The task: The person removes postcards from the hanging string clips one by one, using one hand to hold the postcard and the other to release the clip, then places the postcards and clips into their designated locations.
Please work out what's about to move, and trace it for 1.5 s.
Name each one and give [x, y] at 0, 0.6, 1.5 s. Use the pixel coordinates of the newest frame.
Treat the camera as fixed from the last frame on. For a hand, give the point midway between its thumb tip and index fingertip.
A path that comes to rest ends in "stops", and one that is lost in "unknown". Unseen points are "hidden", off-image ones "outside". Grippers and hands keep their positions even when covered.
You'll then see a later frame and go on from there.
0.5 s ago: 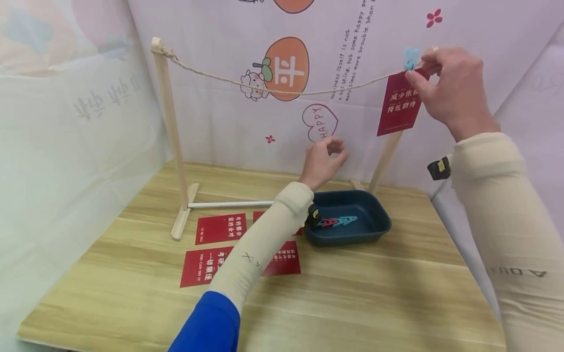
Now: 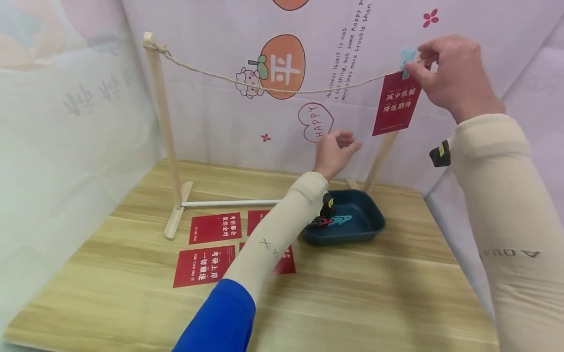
left hand: [363, 138] [380, 130] [382, 129]
right hand: [419, 57] [412, 50] [404, 54]

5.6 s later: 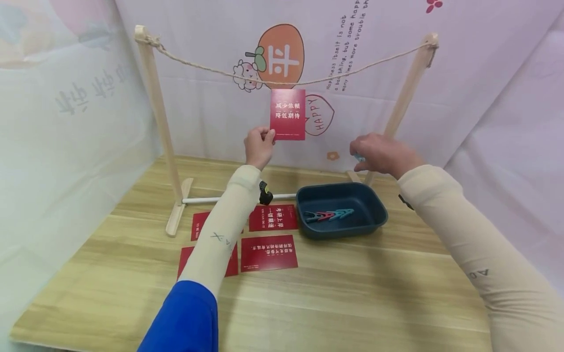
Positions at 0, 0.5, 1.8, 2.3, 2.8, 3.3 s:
red postcard with white text: [287, 114] [268, 119] [234, 156] [230, 166] [229, 170] [230, 175]
light blue clip: [360, 157] [355, 174] hidden hidden hidden hidden
left hand: [280, 131] [261, 136] [229, 168] [223, 179] [222, 182] [223, 184]
right hand: [360, 166] [357, 181] [357, 209] stops

